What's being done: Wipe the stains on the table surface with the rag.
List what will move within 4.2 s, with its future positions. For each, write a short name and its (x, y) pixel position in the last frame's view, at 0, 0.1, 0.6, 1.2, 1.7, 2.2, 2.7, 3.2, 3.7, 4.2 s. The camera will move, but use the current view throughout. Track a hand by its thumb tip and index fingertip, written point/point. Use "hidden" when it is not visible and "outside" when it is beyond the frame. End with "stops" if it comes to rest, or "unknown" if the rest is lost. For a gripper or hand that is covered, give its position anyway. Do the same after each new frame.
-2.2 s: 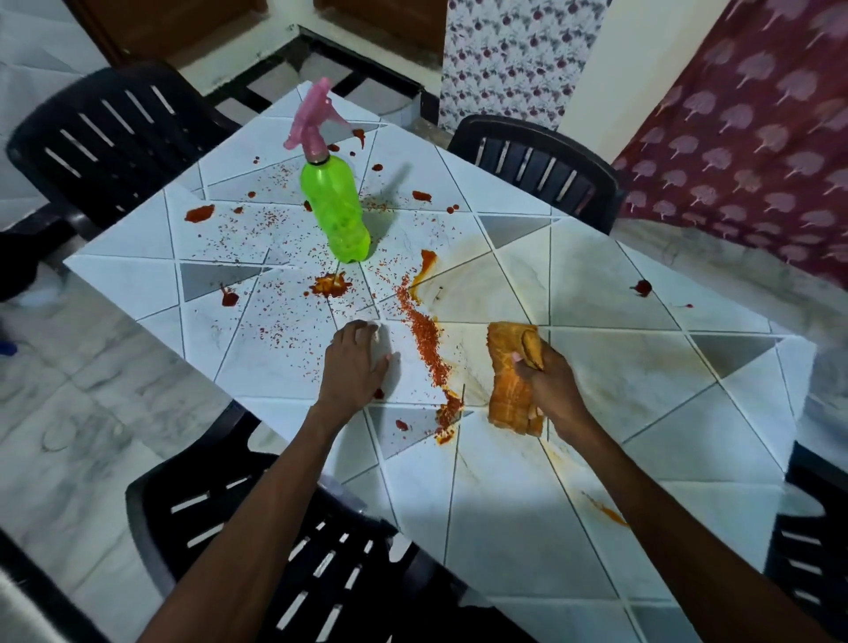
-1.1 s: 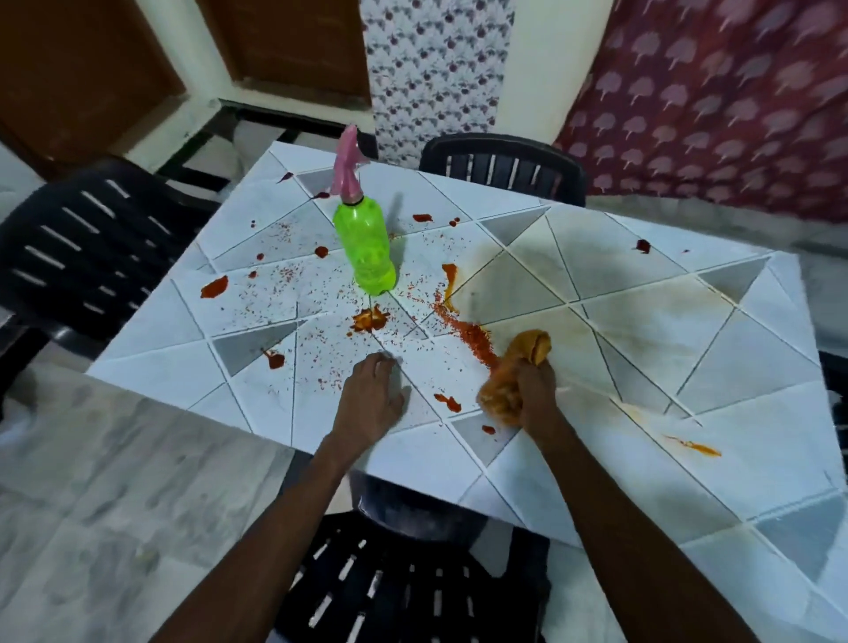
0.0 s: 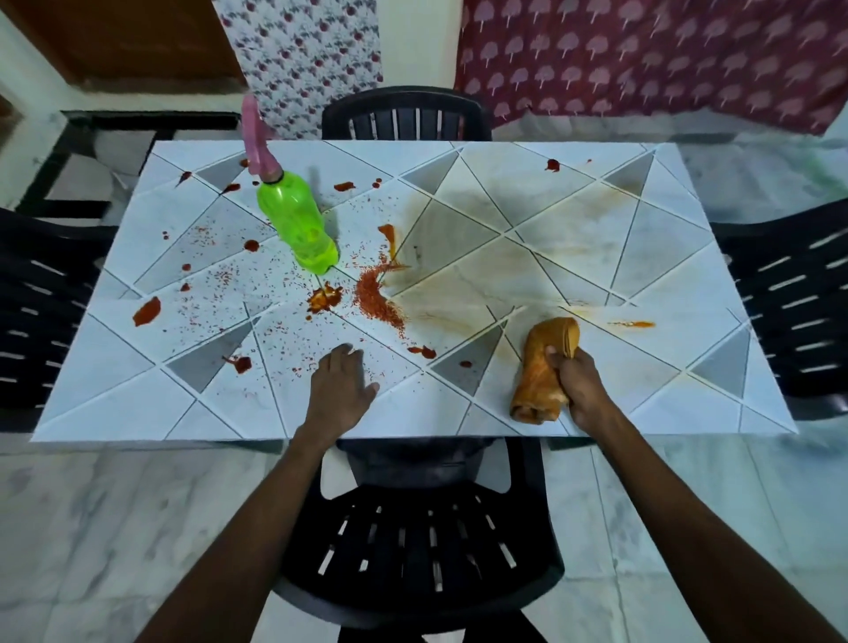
orange rag: (543, 370) (525, 378) (349, 352) (409, 371) (318, 352) (403, 323) (357, 296) (378, 300) (467, 372) (517, 409)
green spray bottle with pink trigger: (292, 208) (292, 208) (292, 208) (292, 208) (292, 208) (292, 208) (292, 208) (287, 190) (427, 228) (530, 275)
left hand: (375, 389)/(355, 358) (373, 386)/(353, 357) (311, 376)/(306, 341) (293, 351)/(291, 322) (279, 320)/(279, 294) (279, 288)/(282, 265) (296, 246)/(286, 205) (305, 225)/(289, 182) (427, 272)/(427, 227) (526, 317)/(525, 269)
right hand: (548, 350)/(546, 349) (526, 360)/(524, 361) (349, 334)/(360, 331) (413, 353)/(417, 350) (321, 334)/(333, 334) (407, 308)/(417, 305) (359, 283)/(371, 279) (383, 280)/(392, 285) (481, 357)/(479, 362) (538, 396)/(529, 399)

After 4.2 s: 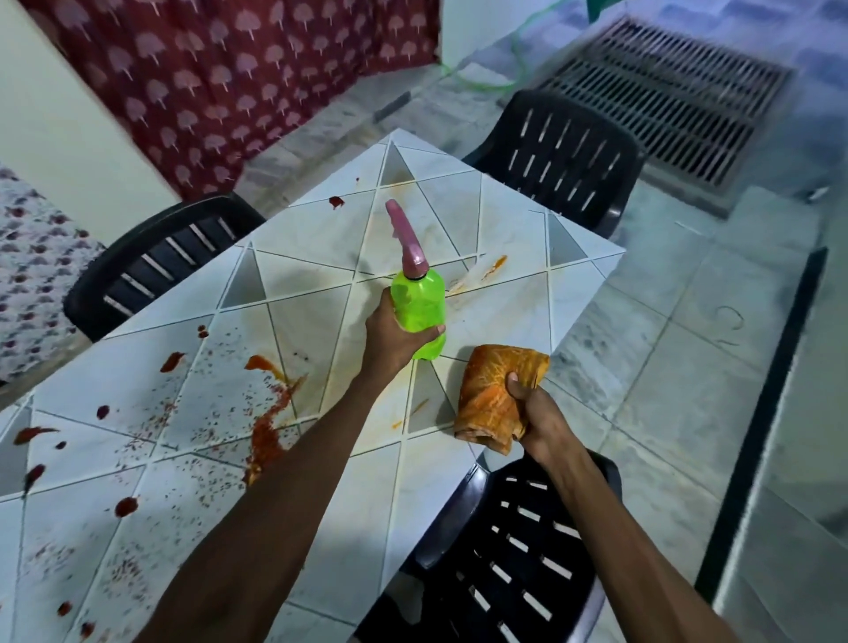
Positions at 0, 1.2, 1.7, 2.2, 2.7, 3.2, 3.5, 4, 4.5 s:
orange rag: (497, 396) (321, 364) (241, 451) (263, 377) (219, 402) (219, 404) (240, 295) (177, 358) (164, 475)
left hand: (445, 330)/(408, 297) (211, 476)/(186, 451) (207, 484)/(187, 456) (189, 454)/(159, 429) (165, 452)/(146, 429) (137, 451)/(108, 436) (132, 449)/(112, 439) (107, 464)/(110, 438) (90, 474)/(89, 456)
right hand: (503, 374)/(495, 381) (317, 350)/(325, 337) (226, 449)/(227, 423) (248, 366)/(248, 349) (218, 402)/(209, 387) (216, 392)/(201, 373) (232, 289)/(228, 275) (173, 357)/(162, 346) (170, 482)/(168, 470)

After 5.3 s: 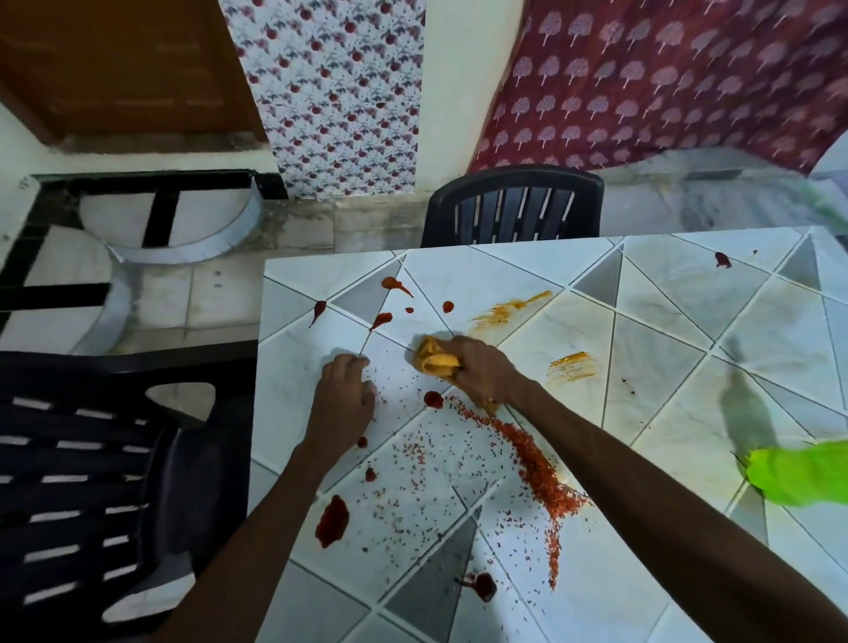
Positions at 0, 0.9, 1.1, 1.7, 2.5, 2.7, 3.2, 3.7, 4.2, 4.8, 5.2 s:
orange rag: (444, 363) (384, 352) (360, 387) (423, 441) (330, 383) (361, 450) (398, 380) (333, 358) (409, 486) (483, 321) (416, 347)
left hand: (367, 382)/(365, 362) (299, 423)/(290, 395) (306, 435)/(291, 404) (310, 471)/(292, 434) (315, 464)/(287, 416) (318, 466)/(288, 416) (316, 439)/(294, 403) (300, 432)/(296, 396) (313, 441)/(298, 399) (342, 435)/(330, 393) (338, 434)/(329, 392)
right hand: (444, 372)/(428, 346) (377, 345)/(372, 327) (358, 395)/(355, 376) (425, 440)/(400, 410) (337, 381)/(309, 362) (363, 456)/(335, 432) (412, 381)/(389, 351) (332, 362)/(316, 341) (426, 483)/(381, 475) (489, 322)/(481, 297) (413, 358)/(398, 329)

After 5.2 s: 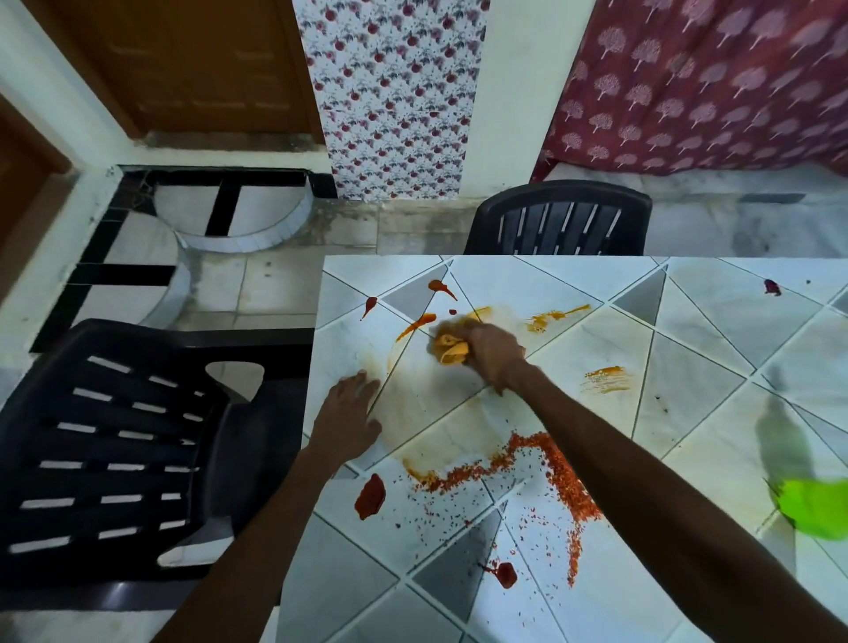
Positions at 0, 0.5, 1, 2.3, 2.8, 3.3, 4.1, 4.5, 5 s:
orange rag: (457, 347) (466, 462) (407, 446) (607, 415) (518, 465) (546, 492) (635, 499) (539, 503) (461, 505)
left hand: (379, 420)/(373, 381) (383, 439)/(370, 394) (342, 467)/(342, 434) (441, 471)/(455, 432) (433, 482)/(450, 444) (446, 479)/(455, 440) (465, 483)/(476, 447) (442, 484)/(451, 450) (377, 513)/(366, 467)
right hand: (454, 357)/(441, 329) (482, 474)/(450, 449) (410, 469)/(386, 444) (609, 419)/(601, 395) (518, 482)/(497, 444) (568, 505)/(539, 467) (626, 489)/(636, 484) (537, 497)/(547, 482) (459, 504)/(465, 473)

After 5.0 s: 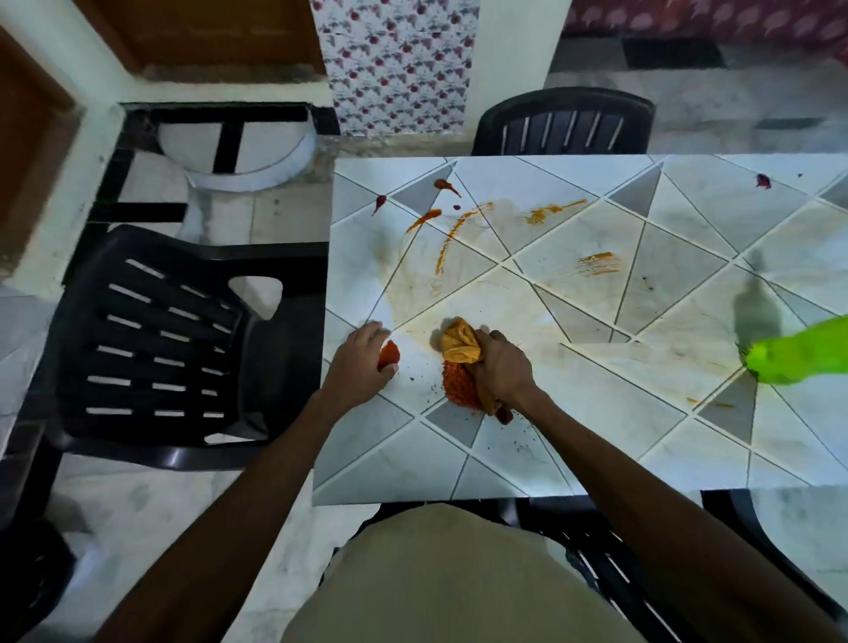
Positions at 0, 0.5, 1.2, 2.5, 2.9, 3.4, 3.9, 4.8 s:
orange rag: (468, 358) (455, 336) (388, 316) (430, 377) (487, 324) (476, 358) (419, 386) (400, 403)
left hand: (396, 366)/(385, 332) (380, 368)/(360, 337) (370, 371)/(354, 344) (375, 375)/(354, 344) (377, 378)/(356, 347) (369, 376)/(356, 348) (364, 384)/(353, 352) (362, 413)/(351, 377)
right hand: (466, 355)/(471, 334) (457, 336)/(452, 308) (399, 313)/(372, 297) (444, 377)/(427, 369) (491, 333)/(482, 311) (477, 365)/(476, 336) (424, 400)/(413, 366) (392, 415)/(386, 386)

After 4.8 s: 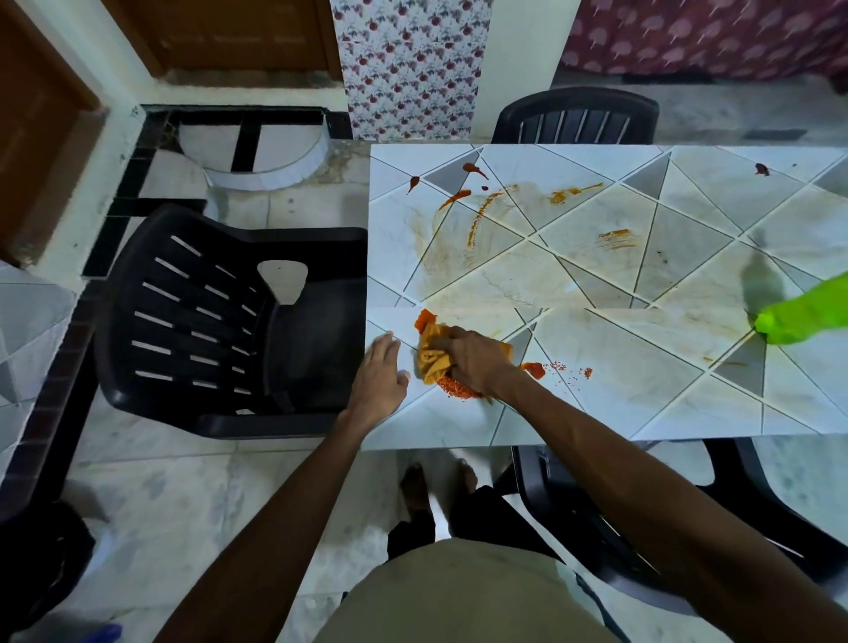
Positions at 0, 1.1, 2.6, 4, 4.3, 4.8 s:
orange rag: (443, 355) (623, 380) (463, 365) (470, 349) (535, 342) (490, 369)
left hand: (406, 366)/(395, 335) (477, 378)/(467, 352) (440, 423)/(404, 364) (428, 420)/(394, 366) (435, 415)/(403, 365) (433, 429)/(401, 366)
right hand: (436, 365)/(428, 341) (622, 367)/(620, 366) (464, 364)/(457, 350) (480, 350)/(455, 332) (541, 334)/(518, 311) (480, 358)/(477, 349)

